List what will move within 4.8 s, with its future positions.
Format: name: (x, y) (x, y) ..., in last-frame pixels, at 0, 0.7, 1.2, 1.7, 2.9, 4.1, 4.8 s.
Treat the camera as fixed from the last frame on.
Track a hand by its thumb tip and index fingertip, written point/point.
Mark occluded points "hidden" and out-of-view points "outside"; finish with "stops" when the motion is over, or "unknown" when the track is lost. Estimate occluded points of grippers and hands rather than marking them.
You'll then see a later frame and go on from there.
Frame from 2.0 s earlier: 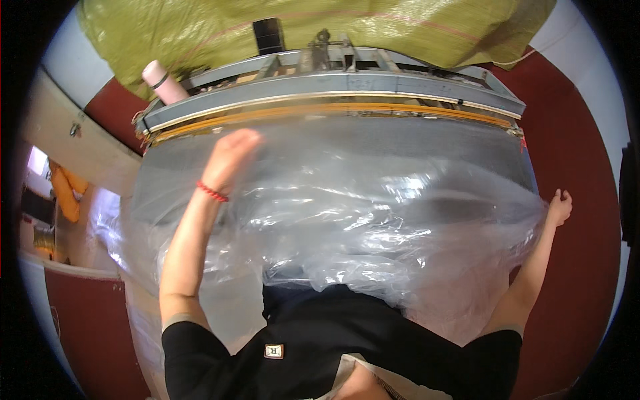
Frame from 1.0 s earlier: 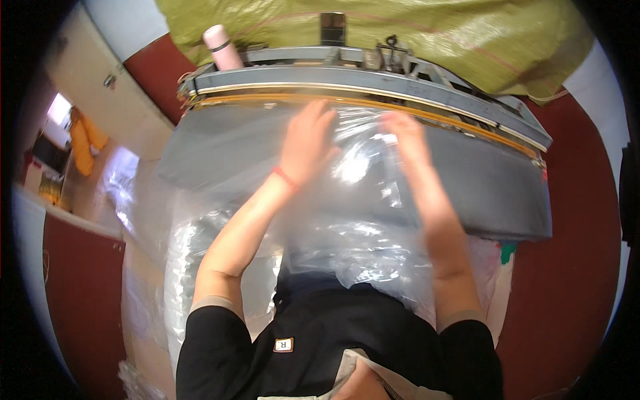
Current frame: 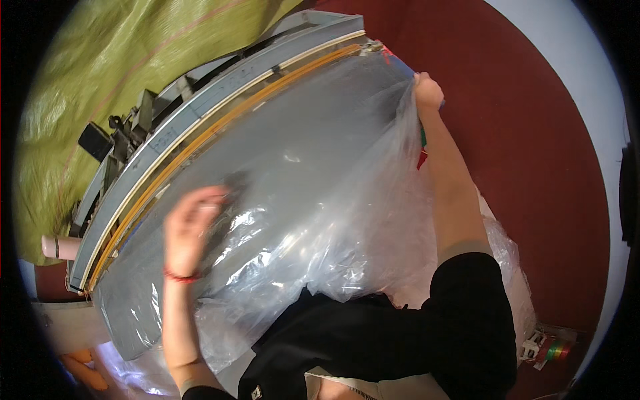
large clear plastic sheet: (315, 230) (278, 286) (215, 338) (240, 257) (241, 264) (236, 248) (256, 262)
gray metal heat sealer bar: (185, 122) (185, 122) (185, 122) (185, 122) (185, 122) (178, 151) (128, 181)
left hand: (207, 215)/(213, 199) outside/(231, 399) unknown
right hand: (414, 74)/(420, 80) (412, 73)/(415, 76) (411, 70)/(417, 74) (412, 70)/(417, 74) (458, 60)/(452, 62) (303, 41)/(309, 35) (326, 111)/(331, 111)

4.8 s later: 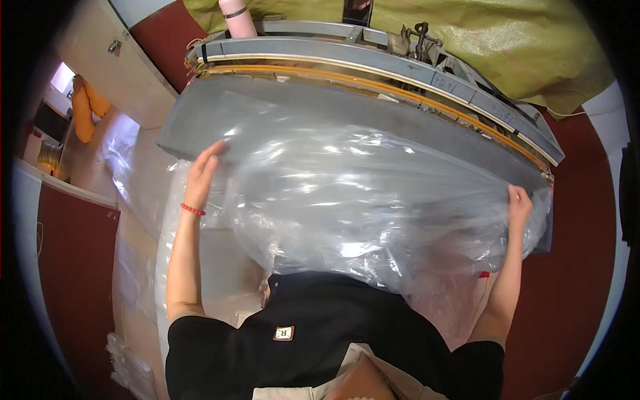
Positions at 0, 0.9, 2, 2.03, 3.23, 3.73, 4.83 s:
large clear plastic sheet: (365, 210) (345, 222) (353, 226) (353, 225) (378, 204) (382, 183) (380, 191)
left hand: (212, 158)/(215, 147) (139, 136)/(142, 140) (267, 225)/(267, 216) (265, 223)/(265, 216) (293, 100)/(288, 98) (249, 70)/(250, 76) (259, 95)/(253, 92)
right hand: (510, 185)/(511, 188) (531, 209)/(530, 212) (532, 207)/(533, 208) (532, 207)/(533, 208) (543, 233)/(541, 233) (527, 154)/(525, 158) (528, 219)/(526, 229)

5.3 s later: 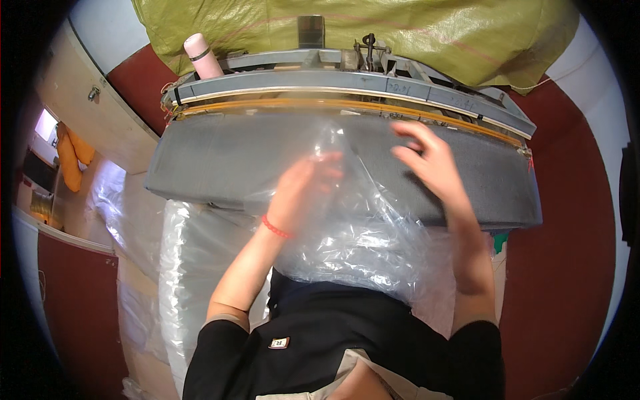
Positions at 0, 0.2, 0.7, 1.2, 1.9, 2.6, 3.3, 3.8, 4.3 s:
large clear plastic sheet: (350, 230) (352, 231) (371, 219) (324, 193) (394, 239) (401, 233) (354, 217) (325, 196) (324, 209)
left hand: (313, 162)/(331, 158) (320, 179)/(324, 163) (217, 254)/(219, 246) (186, 150)/(169, 140) (338, 193)/(347, 188) (390, 248)/(388, 244) (152, 198)/(157, 189) (185, 182)/(184, 171) (243, 161)/(242, 140)
right hand: (400, 152)/(401, 135) (339, 149)/(335, 144) (527, 117)/(521, 115) (535, 182)/(536, 187) (535, 189)/(536, 197) (531, 184)/(531, 190) (531, 183)/(532, 188) stops

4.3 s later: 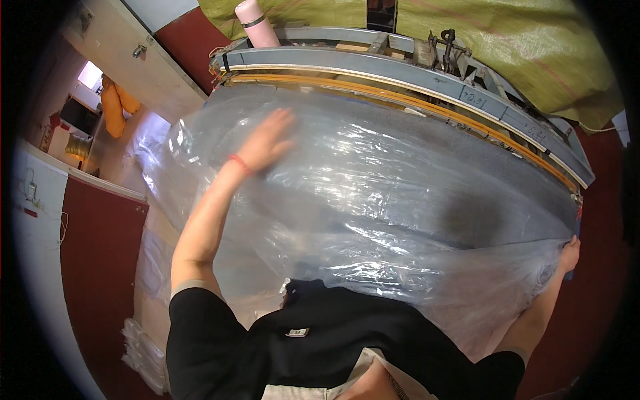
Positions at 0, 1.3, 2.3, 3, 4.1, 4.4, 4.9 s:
large clear plastic sheet: (365, 210) (422, 195) (376, 191) (415, 229) (405, 228) (406, 220) (408, 223)
left hand: (289, 145)/(290, 122) (258, 81)/(260, 88) (230, 96)/(227, 95) (305, 176)/(305, 146) (285, 165)/(285, 164) (321, 169)/(321, 147) (326, 138)/(319, 130)
right hand: (575, 235)/(575, 240) (571, 191)/(570, 194) (503, 121)/(511, 115) (564, 235)/(564, 240) (566, 237)/(566, 241) (566, 238)/(566, 242) (566, 267)/(564, 268)

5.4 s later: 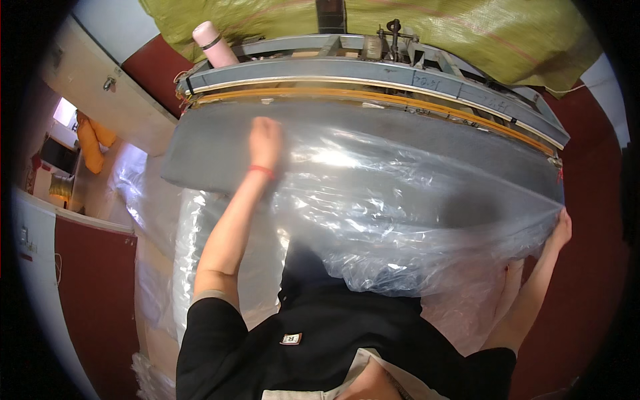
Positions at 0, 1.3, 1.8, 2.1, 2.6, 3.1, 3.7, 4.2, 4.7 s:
large clear plastic sheet: (385, 210) (406, 186) (430, 252) (447, 271) (498, 352) hidden hidden hidden hidden
large clear plastic sheet: hidden hidden hidden hidden hidden (228, 250) (206, 270) (236, 266) (302, 241)
roll of clear plastic film: (210, 260) (210, 260) (210, 260) (210, 260) (210, 260) (200, 299) (182, 309) (194, 308) hidden
left hand: (270, 122)/(269, 124) (191, 138)/(188, 135) (362, 211)/(358, 199) (414, 241)/(417, 230) (295, 223)/(298, 213) (188, 224)/(187, 218) (259, 262)/(258, 261) (313, 251)/(306, 234) (214, 175)/(212, 170)
right hand: (564, 208)/(561, 207) (555, 263)/(555, 266) (485, 284)/(486, 285) (488, 283)/(487, 283) (496, 381)/(497, 376) (486, 256)/(486, 247) (337, 243)/(330, 228) (329, 254)/(331, 252) (499, 251)/(498, 243)

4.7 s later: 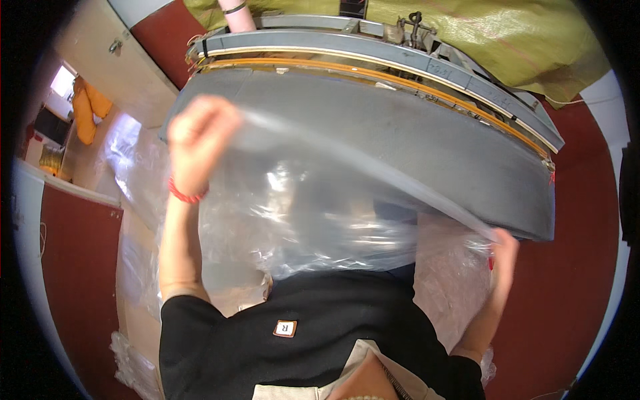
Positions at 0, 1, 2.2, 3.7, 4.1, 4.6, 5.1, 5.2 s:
large clear plastic sheet: (310, 205) (327, 167) (287, 172) (259, 195) (361, 193) (409, 188) (389, 196) (390, 196)
left hand: (236, 117)/(235, 113) (223, 103)/(217, 93) (165, 130)/(160, 122) (221, 90)/(236, 74) (194, 77)/(197, 77) (269, 95)/(264, 106) (274, 106)/(267, 112) (275, 109)/(268, 114)
right hand: (494, 241)/(493, 233) (530, 224)/(532, 217) (520, 168)/(528, 162) (281, 201)/(273, 170) (505, 224)/(507, 224) (539, 212)/(536, 217) (501, 269)/(503, 271) (503, 267)/(505, 271)

